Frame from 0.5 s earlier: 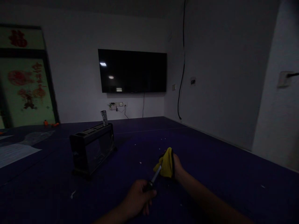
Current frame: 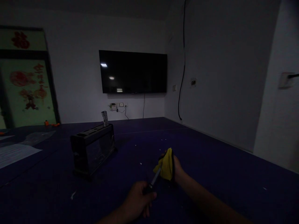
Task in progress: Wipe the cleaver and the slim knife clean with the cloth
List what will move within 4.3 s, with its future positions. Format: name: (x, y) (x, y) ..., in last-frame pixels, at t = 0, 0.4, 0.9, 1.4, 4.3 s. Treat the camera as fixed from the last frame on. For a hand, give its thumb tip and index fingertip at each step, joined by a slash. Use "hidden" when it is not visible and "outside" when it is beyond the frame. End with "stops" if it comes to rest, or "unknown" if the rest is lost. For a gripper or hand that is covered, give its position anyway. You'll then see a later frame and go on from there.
yellow and grey cloth: (165, 167) (163, 170) (161, 172) (165, 167) hidden

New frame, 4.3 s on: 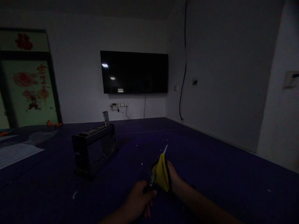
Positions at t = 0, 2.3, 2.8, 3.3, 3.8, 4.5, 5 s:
slim knife with black handle: (155, 174) (154, 169) (151, 166) (151, 165) (152, 167) (151, 166) (154, 172)
yellow and grey cloth: hidden hidden (155, 182) (154, 182) (156, 180) (155, 182) (161, 173)
left hand: (157, 191)/(153, 193) (155, 187)/(153, 191) (153, 184)/(153, 189) (153, 183)/(152, 190) (153, 185)/(152, 190) (152, 183)/(152, 189) (155, 187)/(153, 192)

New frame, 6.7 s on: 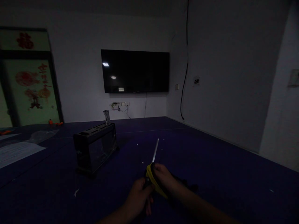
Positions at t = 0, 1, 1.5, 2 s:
slim knife with black handle: (152, 167) (159, 176) (146, 148) (77, 87)
yellow and grey cloth: (155, 180) (172, 160) hidden hidden
left hand: (155, 183)/(153, 189) (159, 193)/(154, 193) (135, 146)/(133, 141) (68, 68)/(71, 74)
right hand: (148, 168)/(148, 174) (174, 148)/(168, 153) unknown

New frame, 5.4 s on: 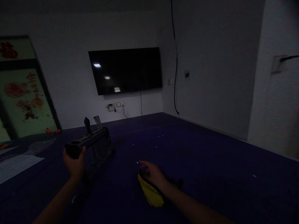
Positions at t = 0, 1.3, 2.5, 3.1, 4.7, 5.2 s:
slim knife with black handle: (89, 134) (157, 110) (173, 116) (165, 117) stops
yellow and grey cloth: (153, 190) (154, 191) (154, 191) (154, 191) (210, 139) (201, 157)
black knife holder: (92, 154) (161, 129) (179, 135) (176, 135) stops
left hand: (86, 147)/(70, 145) (132, 158)/(130, 148) (144, 188)/(146, 174) (143, 185)/(145, 173) (141, 180)/(142, 171) (141, 181)/(142, 172)
right hand: (143, 175)/(139, 163) (166, 123)/(183, 111) (178, 126)/(198, 121) (154, 138)/(156, 132) (216, 136)/(233, 126) (182, 138)/(194, 138)

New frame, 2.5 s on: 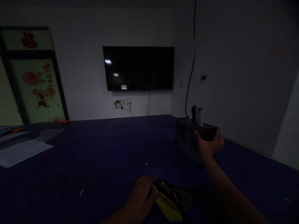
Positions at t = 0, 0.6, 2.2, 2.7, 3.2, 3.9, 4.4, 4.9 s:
yellow and grey cloth: (170, 200) (170, 200) (244, 150) (224, 169) (226, 176) (226, 182) stops
left hand: (157, 193)/(158, 179) (156, 190)/(157, 177) (153, 184)/(153, 174) (154, 185)/(154, 175) (154, 187)/(154, 176) (158, 202)/(164, 200) (156, 200)/(163, 201) (155, 199)/(162, 202)
right hand: (196, 131)/(219, 129) (170, 141)/(173, 135) (254, 148)/(278, 140) (200, 145)/(212, 146) (194, 145)/(199, 142) (147, 197)/(138, 182) (146, 197)/(138, 184) (147, 196)/(138, 185)

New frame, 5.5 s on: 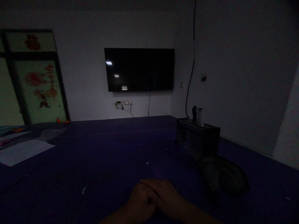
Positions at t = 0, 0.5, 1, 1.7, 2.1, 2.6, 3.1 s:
slim knife with black handle: (194, 119) (194, 119) (194, 119) (194, 119) (194, 119) (194, 112) (158, 110)
black knife holder: (197, 140) (197, 140) (197, 140) (197, 140) (197, 140) (192, 131) (156, 133)
left hand: (156, 198)/(163, 200) (156, 198)/(164, 201) (158, 192)/(158, 199) (160, 195)/(159, 202) (160, 196)/(158, 202) (158, 194)/(158, 199) (139, 156)/(121, 141)
right hand: (148, 194)/(139, 183) (148, 193)/(140, 182) (184, 128)/(192, 117) (199, 127)/(224, 126) (198, 128)/(222, 129) (205, 121)/(220, 121) (180, 117)/(175, 112)

